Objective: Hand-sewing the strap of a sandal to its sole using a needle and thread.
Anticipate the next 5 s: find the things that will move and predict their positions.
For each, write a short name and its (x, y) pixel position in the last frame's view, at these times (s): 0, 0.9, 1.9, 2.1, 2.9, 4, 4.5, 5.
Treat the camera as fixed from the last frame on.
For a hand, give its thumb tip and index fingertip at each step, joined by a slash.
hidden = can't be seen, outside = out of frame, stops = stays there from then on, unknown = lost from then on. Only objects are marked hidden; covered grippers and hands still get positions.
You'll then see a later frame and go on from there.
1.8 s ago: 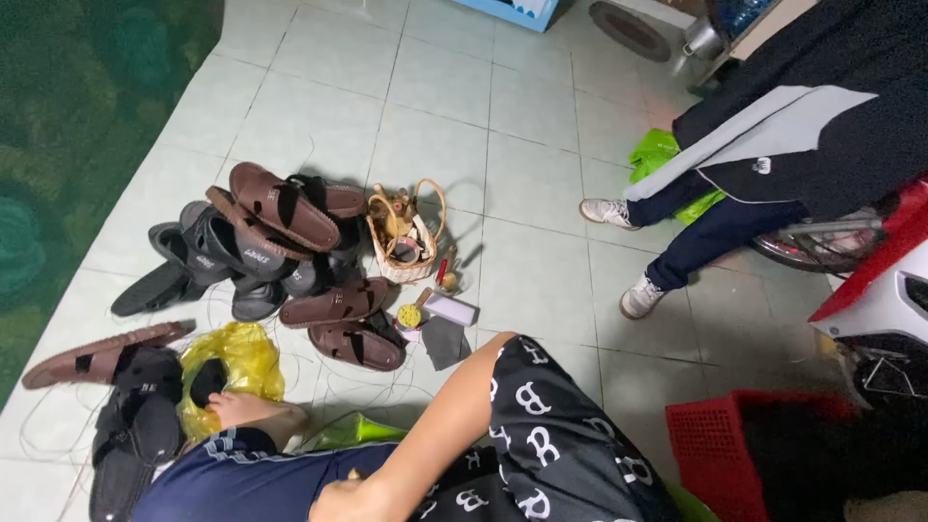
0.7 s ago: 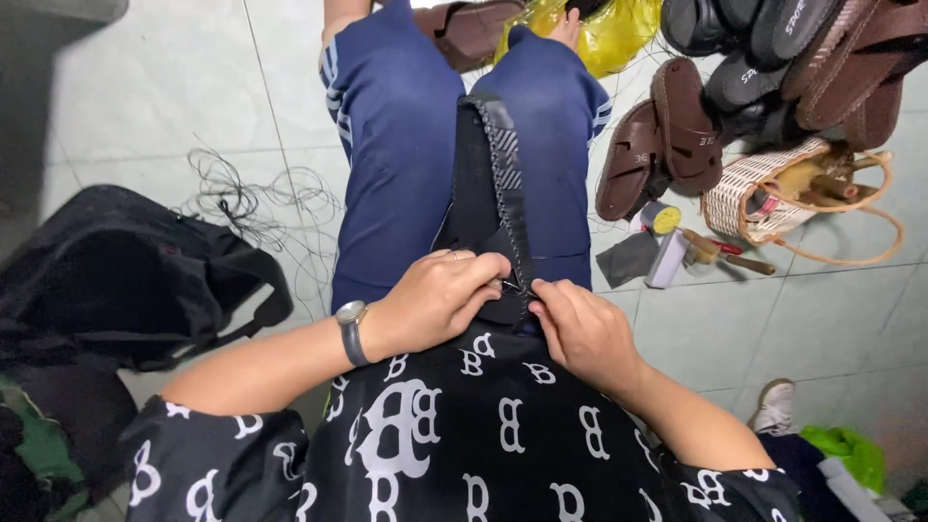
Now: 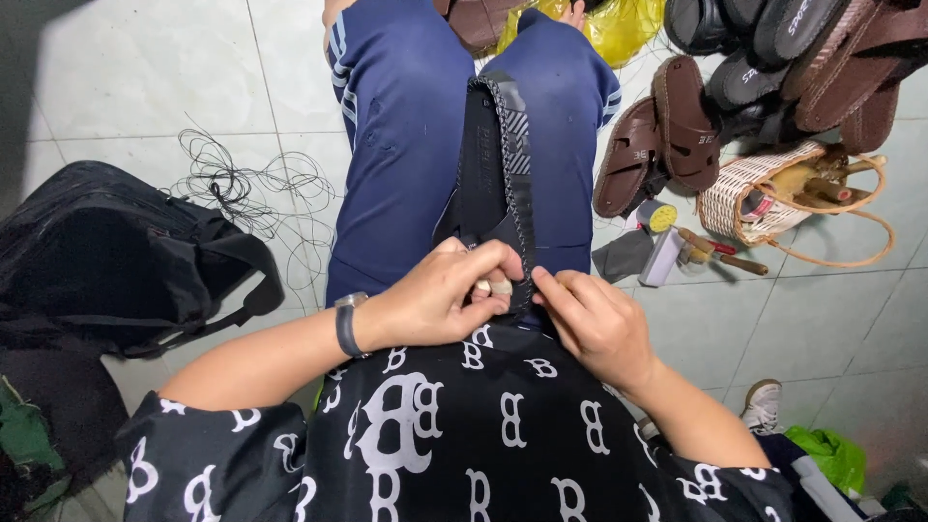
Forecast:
stitching awl needle: hidden (554, 302) hidden hidden (536, 314) (512, 271) (521, 271) (506, 272)
dark sewing thread: hidden hidden (440, 264) (449, 266) (486, 294) (472, 228) (477, 231) (497, 257)
left hand: (508, 303)/(522, 277) (496, 285)/(517, 265) (211, 224)/(214, 184) (411, 268)/(397, 239) (445, 285)/(453, 286) (508, 291)/(490, 289) (513, 291)/(504, 286) (489, 280)/(491, 256)
right hand: (543, 297)/(538, 277) (582, 314)/(547, 275) (906, 258)/(890, 256) (729, 246)/(713, 208) (552, 319)/(532, 284) (546, 286)/(536, 272) (545, 286)/(532, 272) (533, 288)/(522, 268)

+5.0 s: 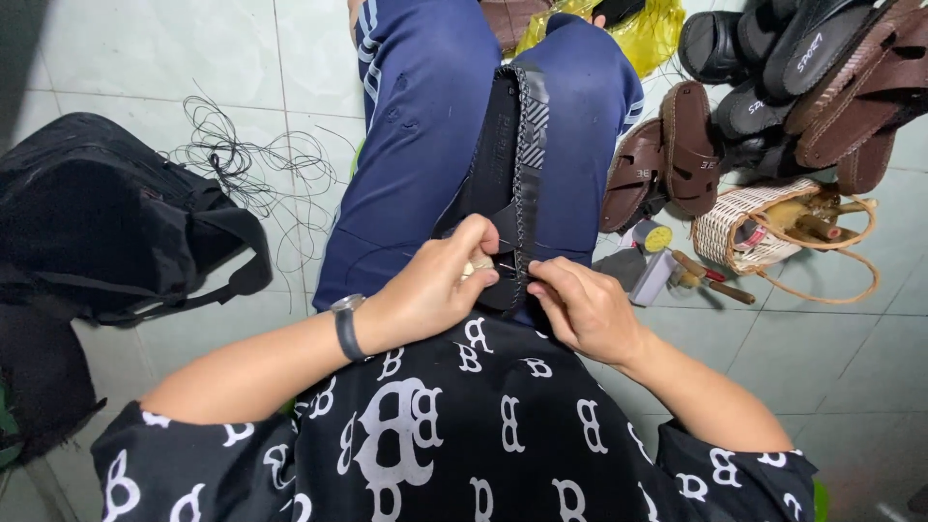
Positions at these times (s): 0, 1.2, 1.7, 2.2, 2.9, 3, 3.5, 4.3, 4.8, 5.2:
stitching awl needle: (510, 268) (549, 309) hidden hidden hidden hidden hidden hidden (516, 258) (502, 263)
dark sewing thread: (503, 252) (482, 259) (499, 292) (452, 255) (476, 307) (480, 316) (468, 267) hidden hidden (491, 264)
left hand: (493, 275)/(498, 250) (428, 258)/(459, 232) (482, 352)/(498, 276) (270, 135)/(257, 88) (504, 278)/(541, 227) (503, 334)/(488, 330) (450, 226)/(451, 177) (501, 223)/(525, 201) (507, 283)/(492, 282) (488, 277)/(484, 258)
right hand: (536, 287)/(527, 266) (528, 295)/(509, 293) (506, 311)/(504, 305) (647, 276)/(647, 252) (541, 270)/(514, 253) (522, 321)/(525, 264) (574, 266)/(536, 254) (519, 274)/(500, 246) (552, 271)/(530, 243) (541, 280)/(527, 255)

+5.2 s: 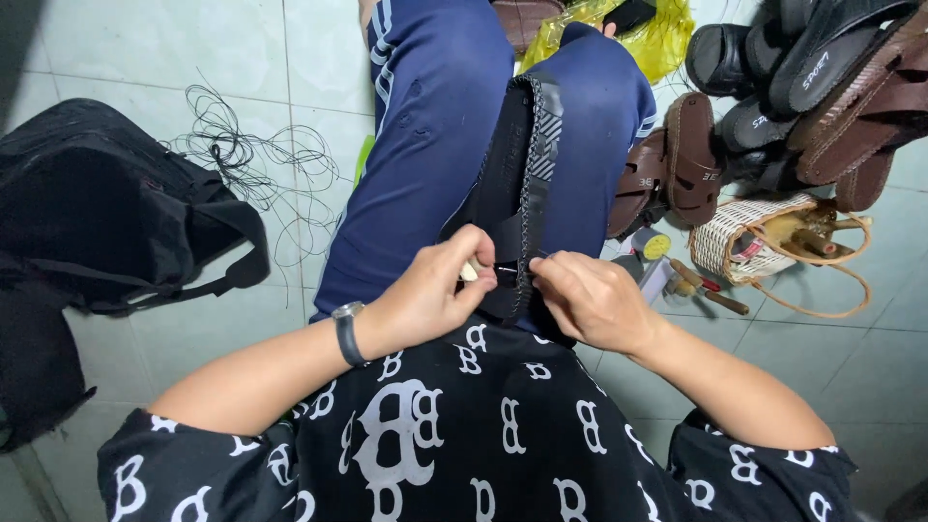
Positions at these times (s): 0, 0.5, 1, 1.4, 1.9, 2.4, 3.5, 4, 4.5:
stitching awl needle: (508, 270) (577, 294) (510, 314) hidden hidden hidden hidden hidden hidden
dark sewing thread: (497, 271) hidden hidden hidden hidden (468, 252) (472, 260) (402, 260) (375, 327)
left hand: (494, 284)/(491, 265) (521, 291)/(536, 260) (475, 357)/(486, 272) (476, 343)/(495, 291) (499, 376)/(525, 303) (327, 135)/(311, 112) (214, 177)/(161, 165) (530, 240)/(538, 223) (520, 282)/(502, 282)
right hand: (546, 288)/(533, 263) (604, 329)/(580, 277) (517, 299)/(502, 293) (532, 314)/(534, 298) (530, 306)/(523, 298) (894, 207)/(899, 183) (586, 277)/(561, 261) (580, 286)/(549, 261) (558, 278)/(547, 264)

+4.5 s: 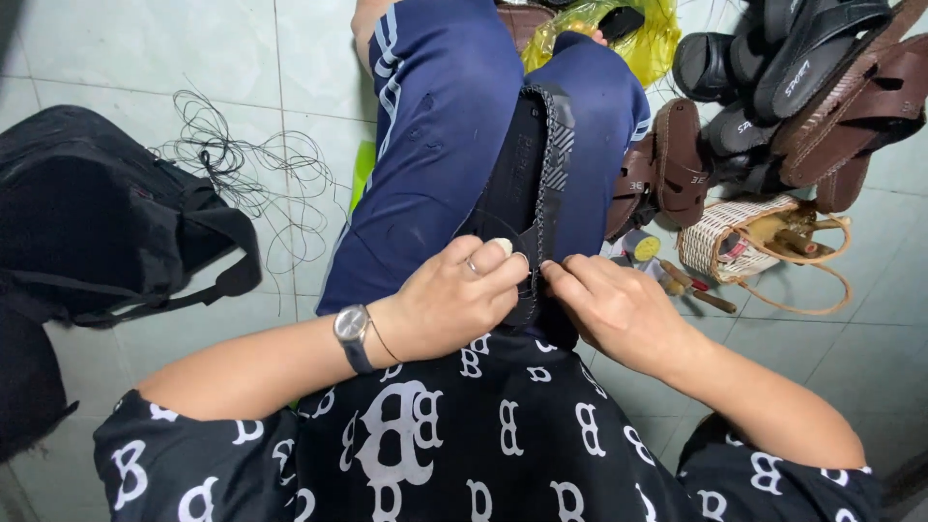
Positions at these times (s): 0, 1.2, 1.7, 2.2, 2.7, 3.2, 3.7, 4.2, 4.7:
stitching awl needle: hidden (594, 322) hidden hidden hidden (575, 296) hidden hidden hidden
dark sewing thread: (383, 336) (500, 280) (337, 374) (500, 255) (495, 247) (493, 270) (480, 267) (473, 265) (519, 277)
left hand: (525, 289)/(508, 289) (465, 295)/(476, 226) (521, 388)/(555, 324) (442, 263)/(420, 255) (311, 179)/(298, 180) (491, 303)/(473, 311) (532, 290)/(567, 239) (223, 258)/(176, 249) (522, 246)/(548, 222)
right hand: (562, 284)/(550, 270) (568, 323)/(560, 325) (533, 315)/(523, 308) (869, 245)/(823, 278) (837, 233)/(816, 247) (580, 268)/(557, 238) (582, 288)/(565, 257) (592, 280)/(564, 265) (590, 288)/(563, 263)

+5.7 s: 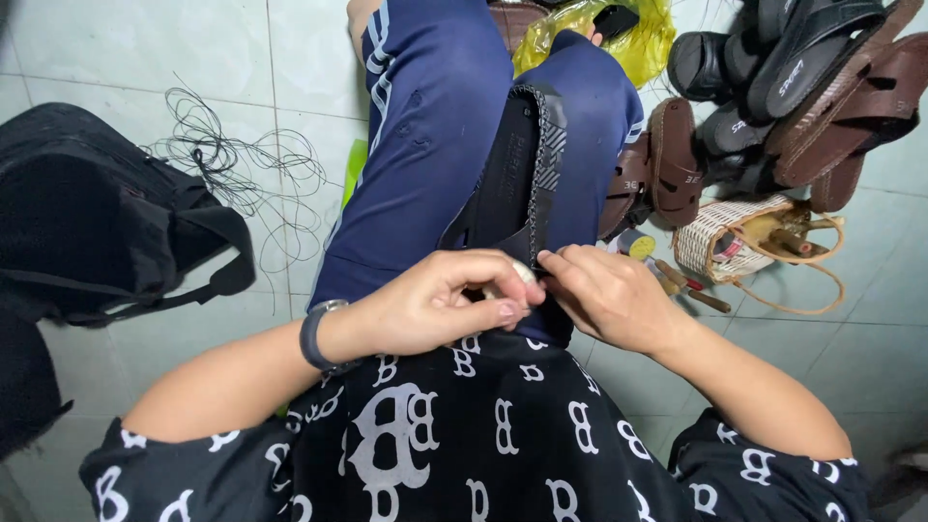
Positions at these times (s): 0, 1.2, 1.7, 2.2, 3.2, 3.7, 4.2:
black cross-strap sandal: (522, 196) (524, 208) (524, 208) (524, 208) (524, 208) (533, 210) (537, 218)
dark sewing thread: hidden (488, 281) (518, 300) (500, 264) hidden hidden hidden
left hand: (520, 304)/(526, 307) (430, 301)/(447, 227) (519, 353)/(542, 281) (248, 145)/(260, 106) (553, 427)/(553, 368) (506, 278)/(524, 181) (520, 291)/(547, 199)
right hand: (551, 277)/(542, 261) (570, 299)/(569, 298) (532, 299)/(526, 294) (795, 275)/(802, 249) (542, 323)/(523, 300) (527, 330)/(509, 309) (557, 338)/(534, 320)

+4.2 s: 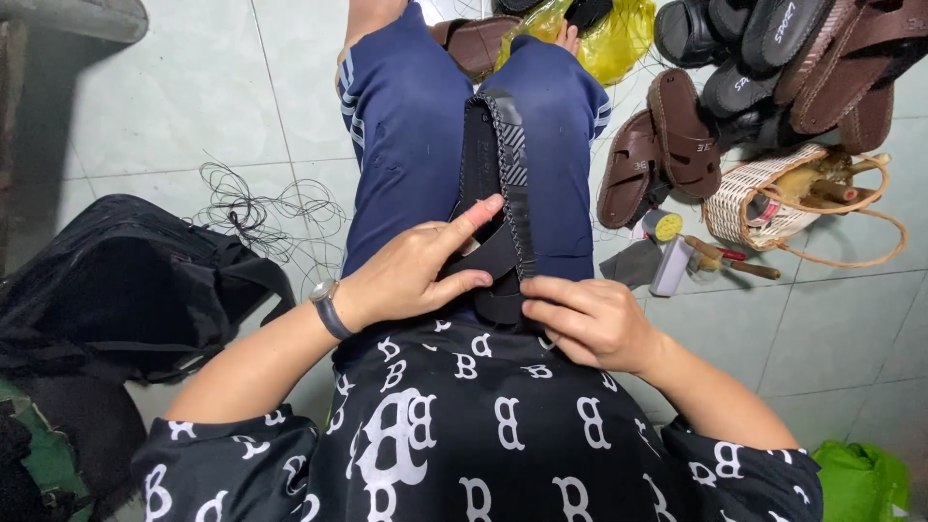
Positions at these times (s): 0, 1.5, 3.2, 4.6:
black cross-strap sandal: (496, 215) (500, 236) (491, 217) (492, 202)
left hand: (495, 286)/(500, 195) (493, 275)/(483, 278) unknown
right hand: (544, 327)/(522, 312) (550, 270)/(544, 258) (569, 258)/(531, 247) (544, 263)/(532, 249)

